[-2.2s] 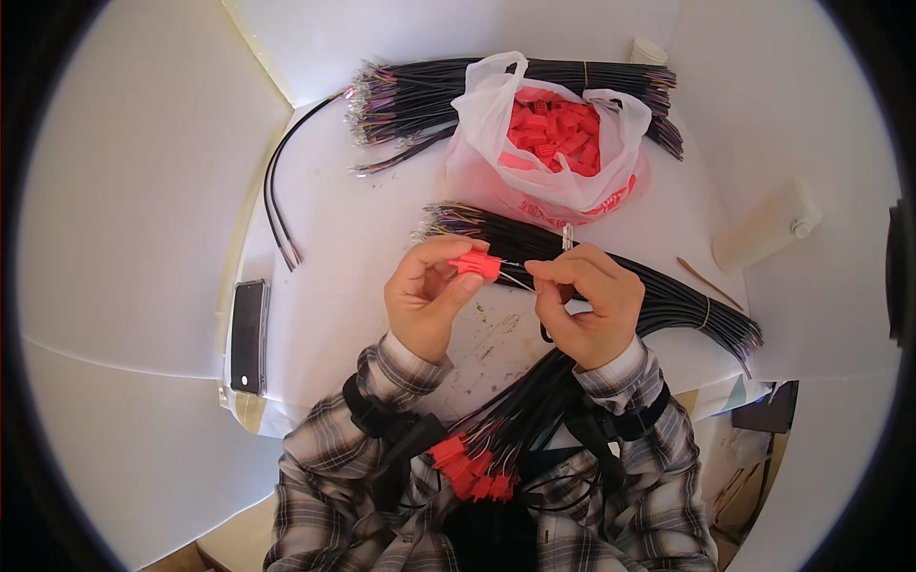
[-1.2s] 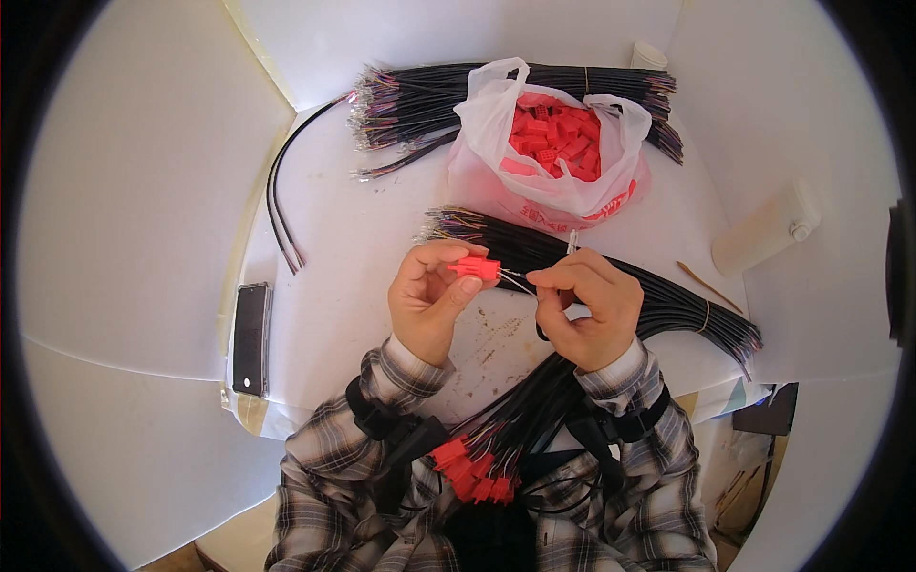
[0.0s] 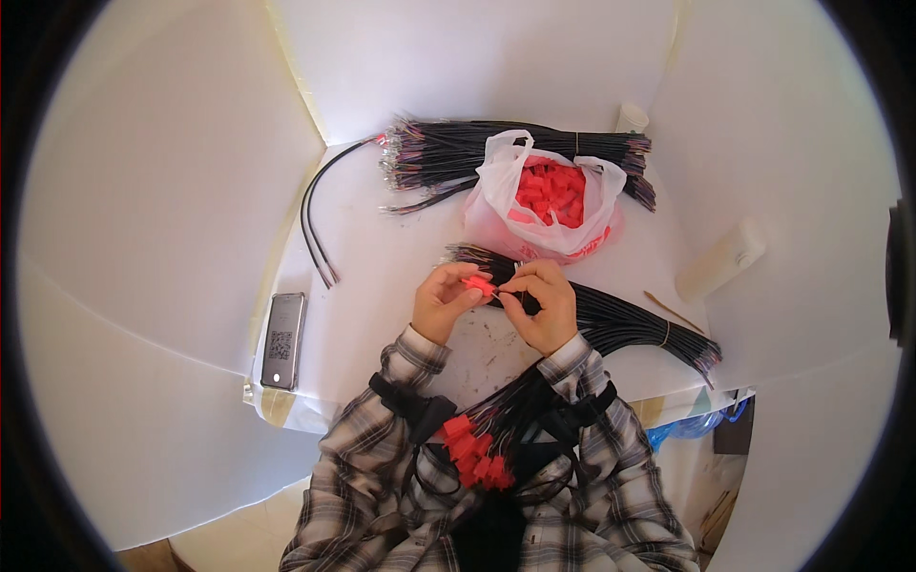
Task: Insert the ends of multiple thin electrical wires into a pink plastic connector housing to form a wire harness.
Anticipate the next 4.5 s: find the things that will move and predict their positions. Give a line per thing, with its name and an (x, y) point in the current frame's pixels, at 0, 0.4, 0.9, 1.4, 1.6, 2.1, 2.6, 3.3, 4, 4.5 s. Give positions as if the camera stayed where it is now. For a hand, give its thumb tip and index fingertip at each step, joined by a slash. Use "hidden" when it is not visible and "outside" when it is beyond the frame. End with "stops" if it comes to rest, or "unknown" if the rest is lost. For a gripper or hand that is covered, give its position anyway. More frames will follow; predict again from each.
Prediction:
pink plastic connector housing: (479, 286) (480, 287) (482, 295) (471, 287) (464, 284) (460, 280) (469, 274) (465, 290) stops
black cable with thin colored wires: (518, 310) (517, 306) (520, 312) (519, 317) (520, 295) (510, 310) (508, 315) (510, 323) stops
left hand: (475, 290)/(474, 271) (478, 294)/(478, 275) (480, 305)/(478, 284) (469, 291)/(469, 274) (459, 289)/(461, 272) (458, 283)/(460, 272) (475, 276)/(474, 259) (478, 295)/(476, 282) stops
right hand: (507, 295)/(512, 289) (507, 295)/(513, 288) (506, 302)/(510, 296) (520, 296)/(517, 278) (521, 289)/(520, 265) (511, 249)/(508, 247) (508, 284)/(503, 278) (506, 298)/(502, 301) stops

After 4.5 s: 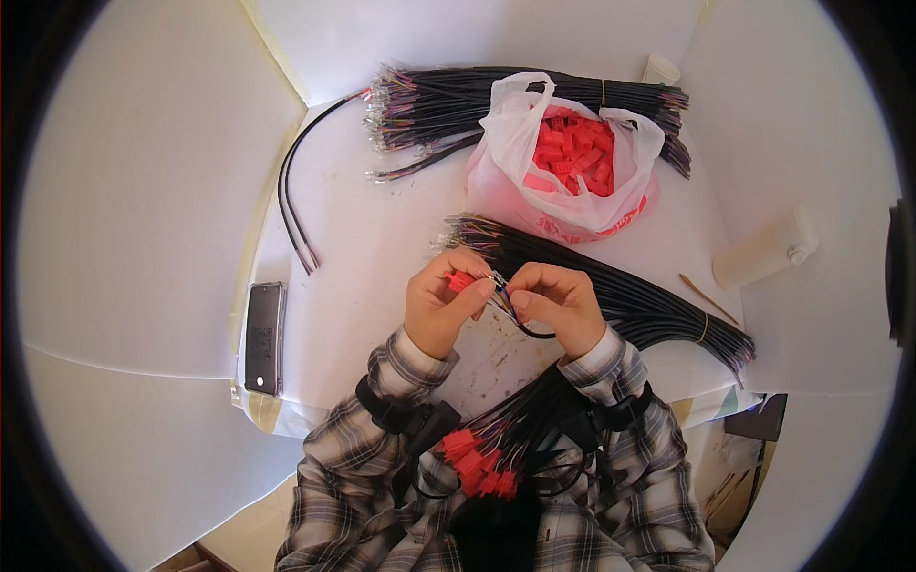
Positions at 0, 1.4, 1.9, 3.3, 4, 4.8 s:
black cable with thin colored wires: (521, 326) (523, 321) (526, 313) (524, 295) (519, 297) (515, 306)
left hand: (486, 284)/(483, 275) (485, 284)/(482, 280) (481, 279)/(482, 277) (486, 293)/(481, 243) stops
right hand: (516, 296)/(508, 297) (516, 289)/(524, 272) (523, 285)/(505, 278) (520, 295)/(527, 275) (514, 293)/(519, 287) (519, 301)/(519, 292)

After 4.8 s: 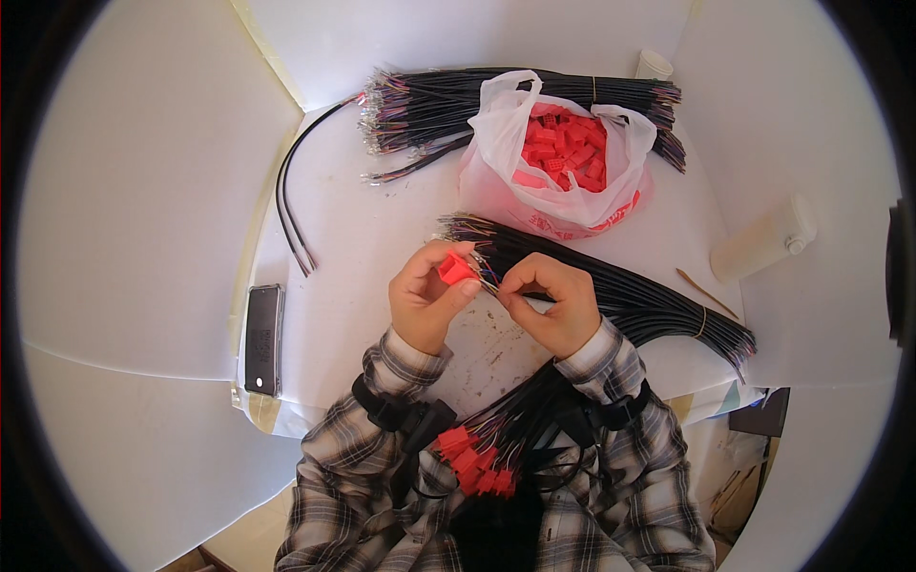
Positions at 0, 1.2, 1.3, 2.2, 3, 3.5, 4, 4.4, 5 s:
pink plastic connector housing: (457, 270) (465, 264) (466, 264) (461, 264) (475, 267) (478, 268) (471, 278) (474, 288) (471, 271)
black cable with thin colored wires: (508, 303) (505, 312) (505, 309) (514, 307) (516, 314) (520, 316) (519, 315) (522, 322) (519, 308)
left hand: (476, 284)/(467, 246) (467, 268)/(468, 239) (469, 266)/(470, 239) (451, 270)/(455, 240) (465, 278)/(465, 245) (468, 276)/(468, 247) (463, 290)/(457, 258) (468, 304)/(464, 272) (466, 283)/(462, 256)
right hand: (512, 298)/(511, 288) (504, 326)/(520, 317) (504, 318)/(522, 313) (518, 282)/(528, 277) (504, 288)/(511, 288) (523, 300)/(535, 302) (526, 293)/(536, 296) (524, 285)/(528, 290) (518, 279)/(522, 282)

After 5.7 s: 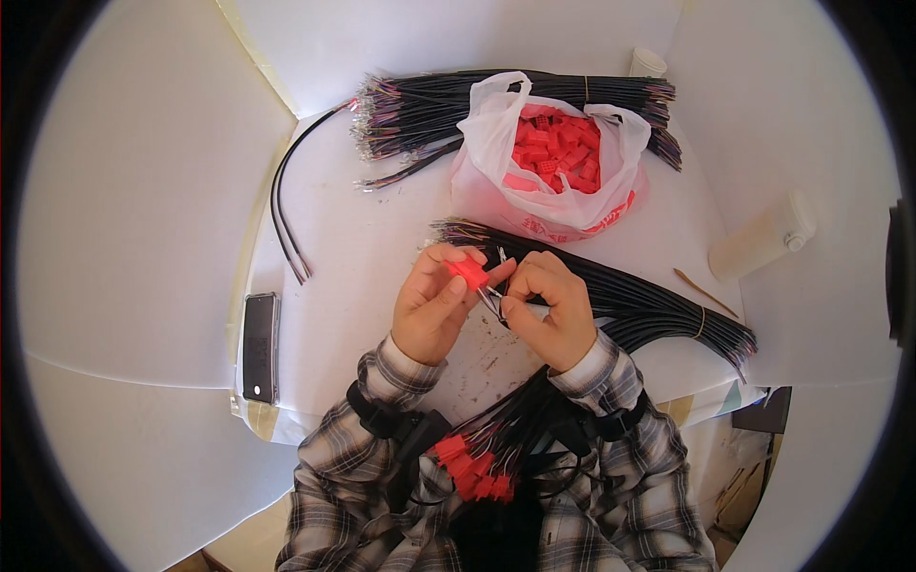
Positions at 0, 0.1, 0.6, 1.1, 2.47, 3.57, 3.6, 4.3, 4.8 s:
left hand: (459, 281)/(462, 255) (461, 281)/(466, 254) (469, 285)/(473, 257) (464, 282)/(468, 254) (473, 281)/(478, 253) (471, 280)/(475, 254) (471, 280)/(474, 253) (475, 281)/(478, 257) (479, 283)/(481, 259)

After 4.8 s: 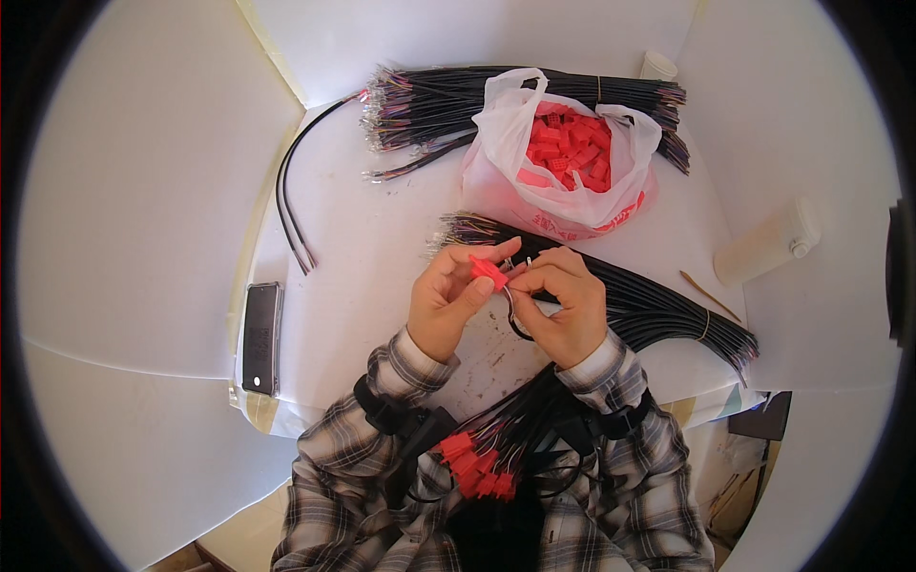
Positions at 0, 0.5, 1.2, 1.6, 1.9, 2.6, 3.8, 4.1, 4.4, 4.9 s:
pink plastic connector housing: (488, 272) (474, 262) (484, 270) (477, 267) (479, 271) (482, 274) (482, 276) (485, 277) (484, 278) (460, 276)
left hand: (489, 278)/(493, 253) (470, 265)/(478, 240) (484, 277)/(485, 246) (473, 272)/(481, 244) (475, 276)/(484, 245) (482, 281)/(488, 248) (476, 284)/(487, 251) (482, 288)/(492, 255) (478, 286)/(487, 255) (458, 282)/(460, 257)
right hand: (519, 291)/(524, 288) (518, 282)/(528, 259) (525, 288)/(526, 282) (520, 295)/(521, 283) (523, 291)/(528, 287) (524, 294)/(526, 293) (528, 296)/(527, 293) (527, 295)/(528, 292) (526, 293)/(529, 290) (512, 293)/(513, 292)

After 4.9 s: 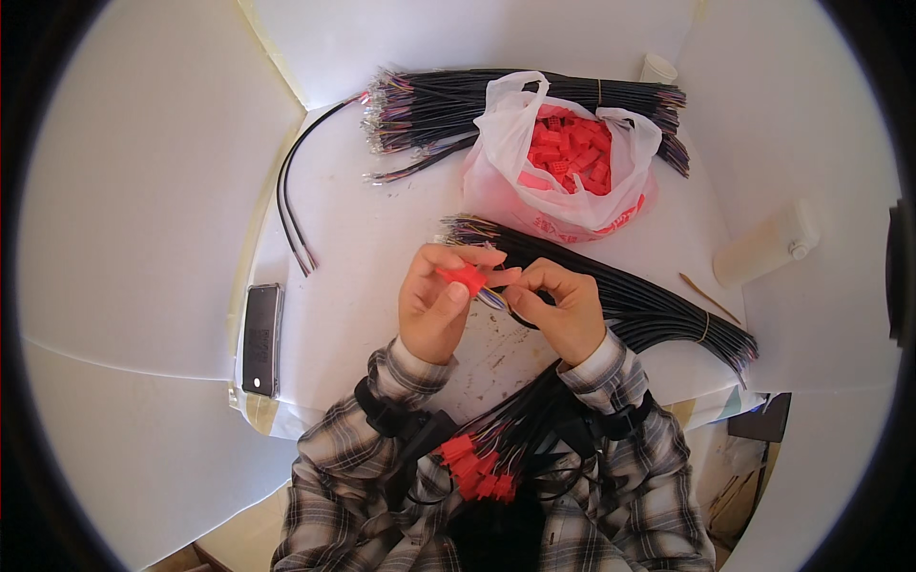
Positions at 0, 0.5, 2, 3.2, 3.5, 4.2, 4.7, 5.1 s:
pink plastic connector housing: (462, 279) (453, 285) (454, 291) (472, 278) (484, 273) stops
black cable with thin colored wires: (512, 315) (512, 320) (517, 326) (523, 323) (529, 315) (531, 316) (531, 307) (530, 306)
left hand: (460, 284)/(462, 260) (483, 279)/(479, 268) (489, 286)/(491, 287) (478, 283)/(476, 254) stops
right hand: (513, 295)/(514, 295) (510, 303)/(511, 303) (508, 301)/(511, 293) (515, 291)/(515, 280) (532, 281)/(531, 265) (535, 281)/(536, 266) (541, 294)/(541, 275) (539, 296)/(535, 276)

